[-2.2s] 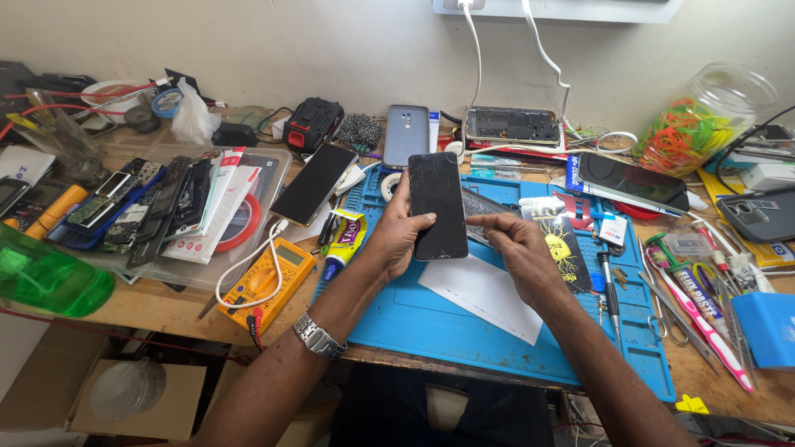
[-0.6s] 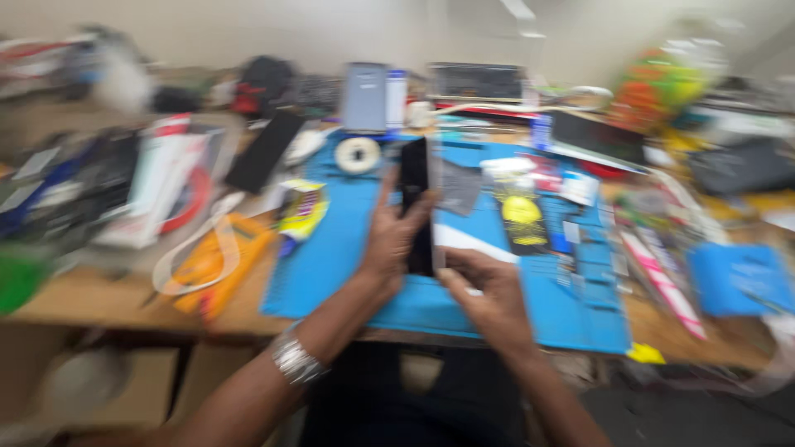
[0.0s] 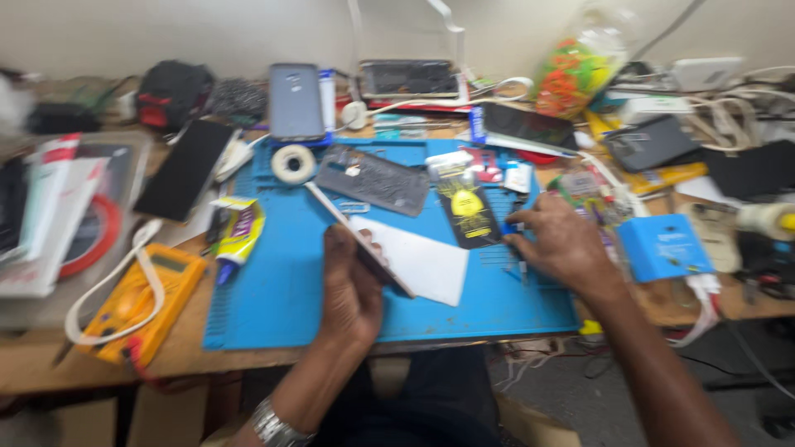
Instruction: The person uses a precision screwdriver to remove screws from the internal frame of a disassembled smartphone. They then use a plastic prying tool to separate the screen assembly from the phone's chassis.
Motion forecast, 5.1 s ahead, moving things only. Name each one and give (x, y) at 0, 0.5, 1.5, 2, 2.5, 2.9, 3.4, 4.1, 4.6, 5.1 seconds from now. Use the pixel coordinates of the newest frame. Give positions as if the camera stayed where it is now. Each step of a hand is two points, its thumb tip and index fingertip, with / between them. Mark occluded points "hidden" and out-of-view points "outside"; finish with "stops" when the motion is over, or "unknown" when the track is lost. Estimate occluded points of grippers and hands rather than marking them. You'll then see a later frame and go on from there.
black smartphone with cracked screen: (360, 240) (361, 244) (376, 238) (381, 237) (380, 236) (383, 238) (383, 238) (376, 243) (385, 252) (387, 242)
blue plastic prying pick: (509, 228) (525, 214) (451, 276) (447, 277) (445, 272) (442, 269) (440, 261) (416, 238) (409, 217) (425, 216)
left hand: (344, 232)/(350, 232) (351, 235)/(352, 222) (388, 234)/(354, 220) (396, 236)/(365, 218) (396, 236)/(363, 216) (397, 235)/(368, 218) (398, 236)/(369, 218) (398, 239)/(371, 223) (410, 250)/(378, 232) (395, 219)/(384, 201)
right hand: (513, 242)/(515, 222) (529, 221)/(532, 207) (454, 284)/(458, 269) (449, 286)/(454, 273) (447, 280)/(452, 270) (442, 276)/(448, 267) (439, 270)/(443, 260) (416, 246)/(425, 239) (411, 222)/(419, 210) (429, 221)/(440, 217)

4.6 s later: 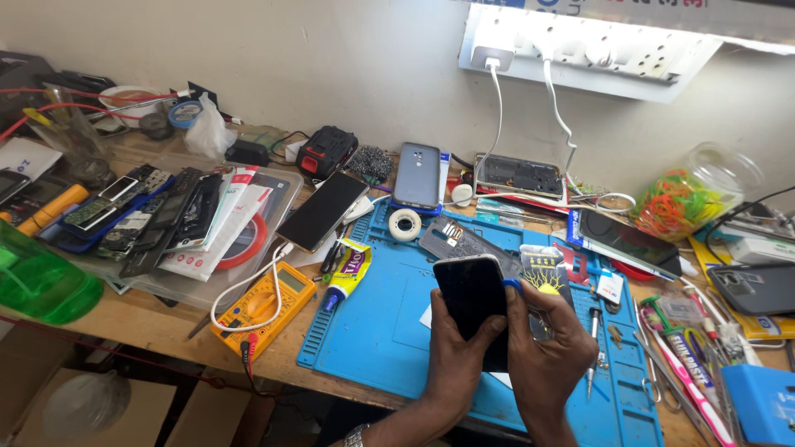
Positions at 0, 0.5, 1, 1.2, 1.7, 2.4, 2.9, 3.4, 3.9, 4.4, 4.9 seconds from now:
black smartphone with cracked screen: (477, 310) (485, 301) (500, 298) (507, 306) (521, 311) (530, 314) (534, 307) (528, 305) (526, 308) (535, 301) (482, 315)
blue plastic prying pick: (512, 284) (525, 287) (543, 283) (557, 288) (577, 301) (586, 304) (575, 301) hidden hidden hidden (569, 326)
left hand: (503, 314)/(473, 291) (498, 283)/(489, 265) (511, 282)/(502, 271) (523, 296)/(514, 285) (536, 299)/(529, 287) (545, 311)/(537, 300) (552, 313)/(547, 297) (556, 314)/(549, 299) (550, 316)/(546, 294) (555, 312)/(553, 280) (528, 333)/(534, 321)
right hand: (511, 289)/(521, 280) (526, 293)/(537, 291) (542, 291)/(556, 291) (557, 294)/(571, 294) (577, 308)/(590, 291) (585, 309)/(598, 300) (586, 311)/(585, 286) (569, 313)/(565, 293) (546, 303)/(534, 281) (550, 288)/(547, 269) (564, 329)/(576, 327)

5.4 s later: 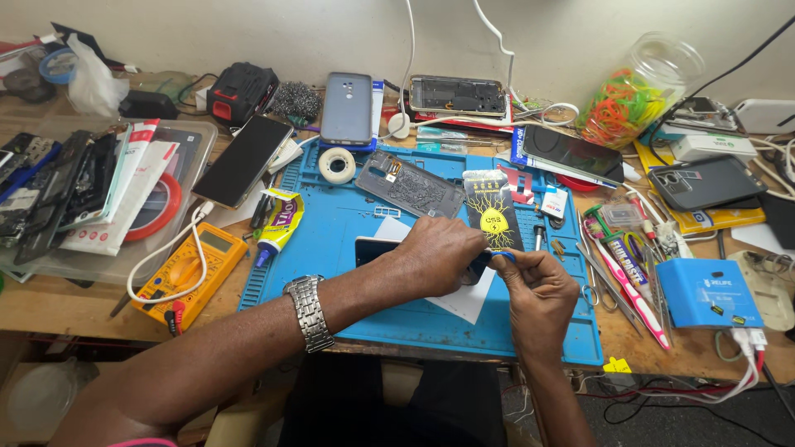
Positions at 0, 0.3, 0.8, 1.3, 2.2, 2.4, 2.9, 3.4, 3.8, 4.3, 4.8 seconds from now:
black smartphone with cracked screen: (420, 261) (419, 260) (422, 259) (418, 264) (365, 213) (310, 201) (338, 231) (426, 263) (424, 265) (414, 265) (406, 269)
blue plastic prying pick: (501, 255) (491, 249) (499, 255) (486, 258) (473, 271) (470, 273) (436, 185) (504, 265) (498, 265) hidden hidden
left hand: (460, 269)/(466, 259) (462, 276)/(466, 260) (451, 280)/(450, 252) (446, 274)/(448, 254) (388, 220)/(384, 189) (335, 207)/(328, 177) (361, 238)/(360, 208) (451, 278)/(458, 258) (451, 281)/(454, 266) (446, 275)/(446, 265) (390, 266)/(395, 252)
right hand: (497, 258)/(502, 254) (489, 255)/(497, 248) (500, 260)/(501, 251) (485, 263)/(490, 250) (468, 299)/(468, 292) (446, 276)/(456, 270) (425, 202)/(423, 174) (504, 271)/(509, 255) (497, 274)/(502, 259) (465, 271)/(459, 259) (453, 270)/(449, 258)

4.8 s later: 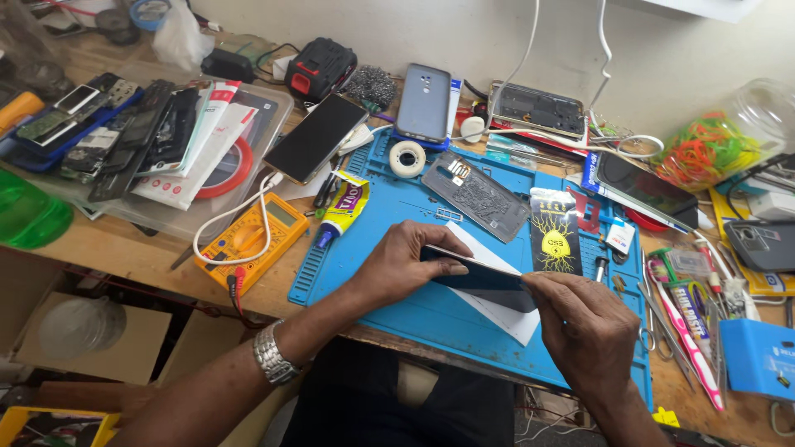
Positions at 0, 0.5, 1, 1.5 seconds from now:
black smartphone with cracked screen: (479, 278) (471, 272) (455, 263) (437, 258)
left hand: (462, 272)/(469, 258) (461, 273)/(467, 258) (462, 267)/(468, 251) (455, 272)/(454, 239)
right hand: (531, 289)/(531, 275) (499, 280)/(492, 266) (483, 271)/(469, 258) (451, 263)/(445, 249)

